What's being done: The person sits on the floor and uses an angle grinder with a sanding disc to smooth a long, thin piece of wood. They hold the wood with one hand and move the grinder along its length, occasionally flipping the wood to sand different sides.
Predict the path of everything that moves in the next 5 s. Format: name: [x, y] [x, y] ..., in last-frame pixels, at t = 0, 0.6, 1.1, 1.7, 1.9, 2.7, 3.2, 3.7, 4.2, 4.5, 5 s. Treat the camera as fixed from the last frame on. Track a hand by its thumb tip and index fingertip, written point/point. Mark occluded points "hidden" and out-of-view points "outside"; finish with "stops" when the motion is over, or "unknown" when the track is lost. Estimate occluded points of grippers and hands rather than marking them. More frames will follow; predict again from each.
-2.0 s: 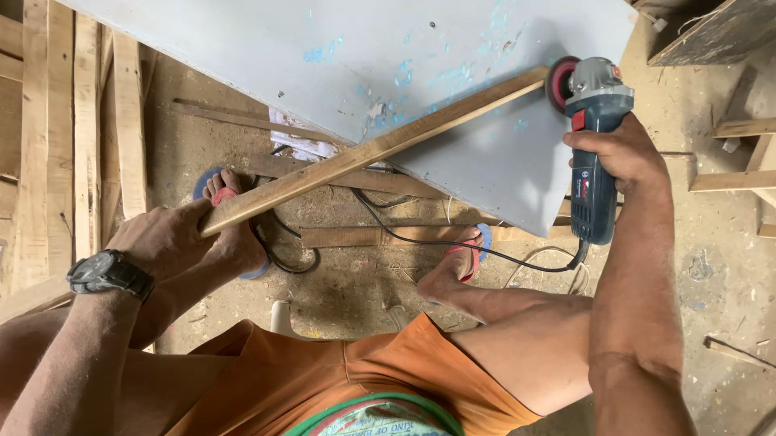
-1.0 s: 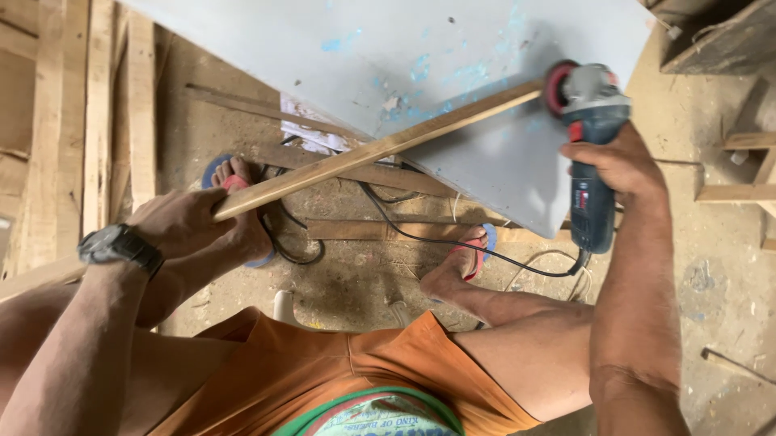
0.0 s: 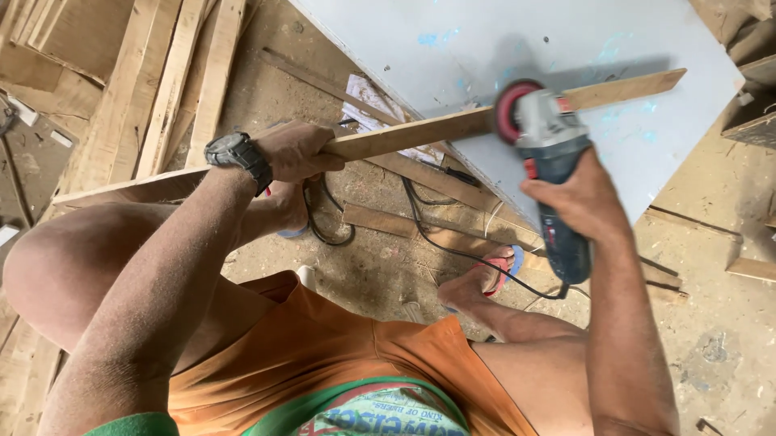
blue and silver angle grinder: [553, 172] [568, 163] [557, 167] [630, 161] [663, 157] [629, 155] [615, 158] [652, 152] [655, 152] [601, 155] [481, 173]
long thin wooden strip: [370, 144] [370, 144] [358, 146] [356, 153] [353, 152] [330, 159] [328, 158] [327, 155] [331, 158] [375, 142] [398, 131]
left hand: [346, 163]/[323, 159] [347, 168]/[325, 160] [340, 167]/[322, 161] [324, 174]/[312, 166] [323, 174]/[312, 165] [291, 190]/[280, 182] [290, 192]/[279, 183] [288, 186]/[282, 182] [295, 182]/[279, 183] [325, 180]/[319, 165] [356, 162]/[348, 159]
right hand: [506, 183]/[544, 157] [536, 170]/[555, 148] [527, 184]/[552, 142] [599, 166]/[622, 131] [631, 152]/[657, 137] [596, 160]/[621, 126] [585, 164]/[611, 137] [620, 148]/[643, 130] [623, 145]/[646, 132] [567, 155]/[587, 134] [454, 196]/[489, 150]

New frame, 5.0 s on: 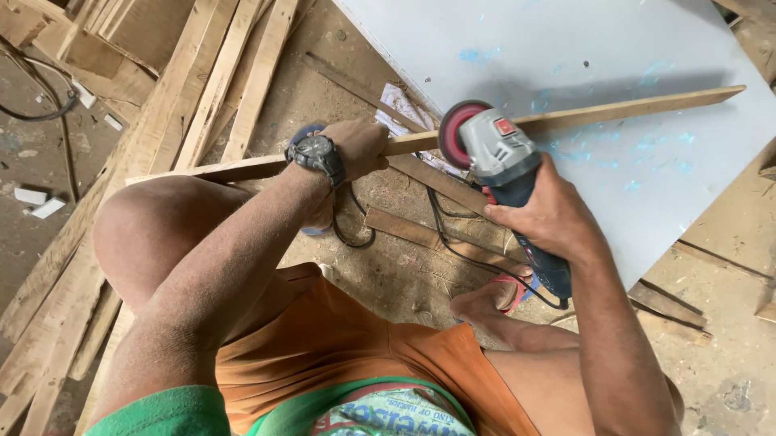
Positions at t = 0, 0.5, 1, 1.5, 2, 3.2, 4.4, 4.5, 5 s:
blue and silver angle grinder: [512, 188] [638, 184] [550, 187] [708, 212] [773, 316] outside [652, 243] [608, 231] [555, 221]
long thin wooden strip: [430, 140] [426, 143] [434, 142] [438, 132] outside [456, 166] [450, 129] [443, 136] [419, 144]
left hand: [387, 167]/[379, 163] [392, 162]/[373, 150] [386, 161]/[375, 151] [394, 147]/[385, 143] outside [611, 206]/[569, 183] [431, 137]/[413, 139] [418, 143]/[410, 140] [399, 146]/[395, 144]
right hand: [483, 208]/[521, 166] [601, 180]/[632, 167] [514, 205]/[553, 167] [667, 210]/[696, 188] [764, 307]/[757, 300] outside [612, 249]/[646, 222] [571, 233]/[613, 217] [526, 228]/[563, 210]

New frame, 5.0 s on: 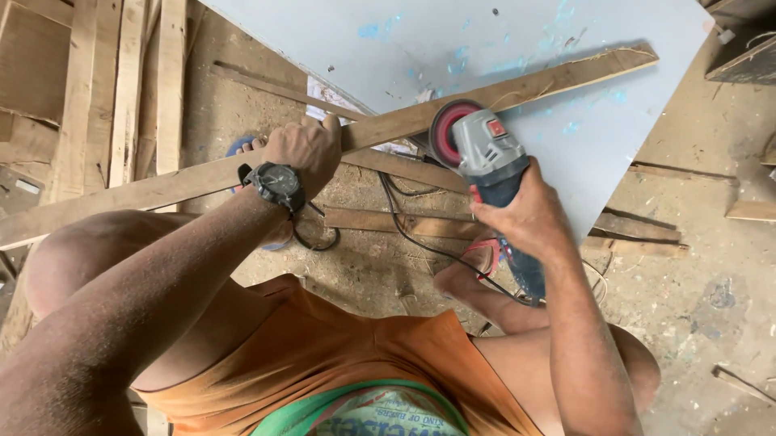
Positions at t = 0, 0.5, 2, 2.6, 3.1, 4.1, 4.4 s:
blue and silver angle grinder: [500, 190] [571, 158] [577, 149] [490, 170] [561, 135] [532, 147] [524, 148]
long thin wooden strip: [349, 138] [343, 139] [334, 139] stops
left hand: [328, 146]/[325, 144] [326, 135]/[316, 145] [333, 153]/[317, 157] stops
right hand: [471, 205]/[506, 176] [538, 161]/[568, 132] [543, 149]/[574, 129] [463, 187]/[505, 151] [525, 143]/[557, 107] [498, 167]/[527, 115] [487, 165]/[526, 128]

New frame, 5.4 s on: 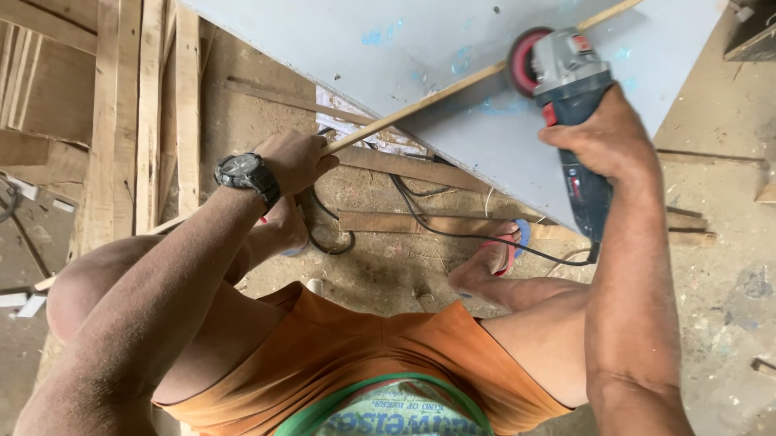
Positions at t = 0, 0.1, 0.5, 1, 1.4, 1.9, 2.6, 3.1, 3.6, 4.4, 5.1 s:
blue and silver angle grinder: [575, 125] [588, 125] [609, 138] [513, 156] [511, 145] [525, 142] [562, 122] [535, 134] [536, 136] [591, 115] [513, 154]
long thin wooden strip: [342, 143] [342, 141] [337, 131] [343, 137] [350, 140] [347, 139] [346, 138] [346, 141] [341, 139] [314, 141] [316, 146]
left hand: [339, 159]/[316, 161] [336, 164]/[321, 158] [335, 142]/[333, 146] [327, 160]/[333, 148] [333, 160]/[340, 148] [335, 150]/[337, 149] [331, 146]/[333, 147] [336, 159]/[334, 149] [335, 154]/[334, 144] [321, 150]/[310, 157] [314, 160]/[312, 153]
right hand: [541, 140]/[569, 97] [555, 131]/[594, 97] [572, 147]/[597, 115] [482, 177]/[522, 140] [478, 167]/[518, 129] [492, 166]/[524, 117] [527, 139]/[565, 97] [498, 153]/[534, 113] [499, 157]/[540, 113] [556, 129]/[583, 95] [482, 171]/[522, 134]

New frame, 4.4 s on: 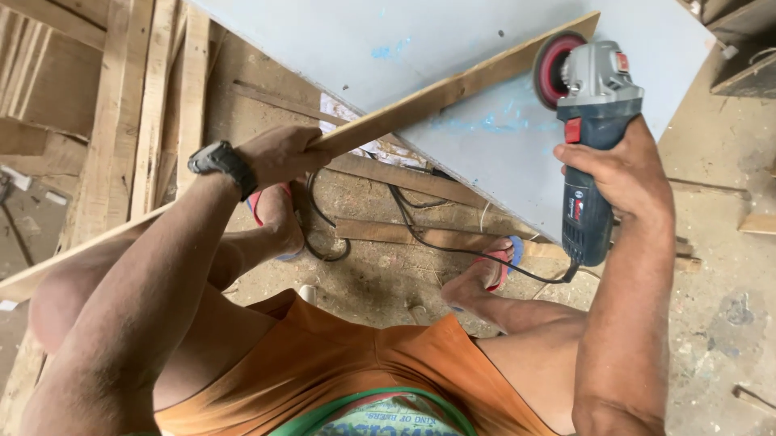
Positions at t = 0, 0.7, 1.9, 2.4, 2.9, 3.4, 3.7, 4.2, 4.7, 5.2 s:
blue and silver angle grinder: [592, 139] [516, 172] [518, 155] [578, 123] [528, 140] [595, 120] [557, 130] [602, 110] [614, 109] [659, 163]
long thin wooden strip: [321, 148] [321, 153] [322, 156] [314, 158] [307, 161] [304, 162] [305, 162] [300, 165] [297, 166] [310, 151]
left hand: [328, 157]/[316, 163] [319, 167]/[317, 160] [312, 157]/[319, 163] [308, 162]/[315, 161] [302, 171]/[319, 156] [295, 165]/[302, 169] [293, 169]/[296, 168] [290, 168]/[295, 169] [289, 167]/[292, 169] [327, 171]/[312, 160]
right hand: [558, 150]/[584, 120] [485, 186]/[525, 154] [490, 174]/[514, 128] [545, 134]/[568, 100] [496, 158]/[531, 118] [559, 129]/[593, 97] [527, 144]/[555, 99] [567, 119]/[593, 89] [580, 111]/[608, 88] [622, 164]/[648, 132]

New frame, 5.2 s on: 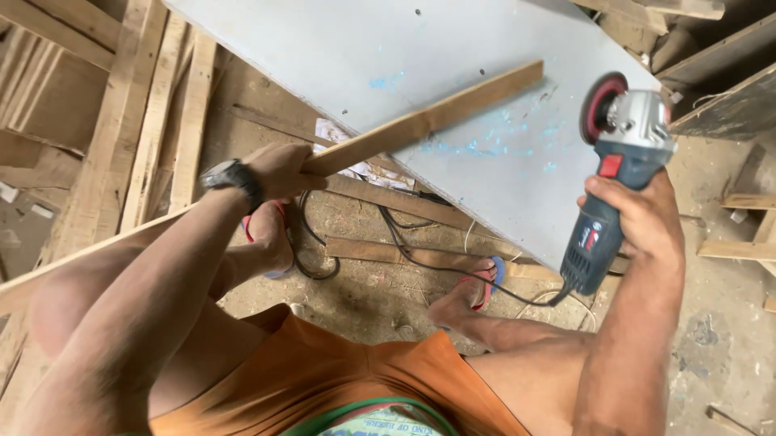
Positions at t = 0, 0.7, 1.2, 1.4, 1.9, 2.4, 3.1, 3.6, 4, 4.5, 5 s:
blue and silver angle grinder: [618, 182] [618, 233] [597, 223] [586, 221] [545, 225] [498, 223] [550, 200] [505, 210] [546, 194] [537, 190] [524, 191]
long thin wooden strip: [309, 167] [381, 176] [394, 177] [381, 177] [389, 177] [389, 180] [378, 176] [378, 175] [375, 173] [364, 177] [360, 175]
left hand: [325, 186]/[311, 176] [408, 186]/[404, 161] [389, 195]/[383, 171] [377, 192]/[366, 183] [398, 176]/[377, 190] [386, 194]/[373, 185] [376, 180]/[374, 184] [374, 178]/[369, 191] [372, 181]/[362, 189] [361, 179]/[349, 189] [357, 179]/[346, 189]
right hand: [588, 182]/[609, 156] [592, 226]/[607, 221] [570, 223]/[590, 210] [559, 220]/[576, 207] [516, 232]/[536, 199] [473, 232]/[508, 210] [521, 207]/[546, 175] [477, 228]/[503, 186] [515, 206]/[537, 173] [508, 206]/[529, 168] [497, 207]/[524, 169]

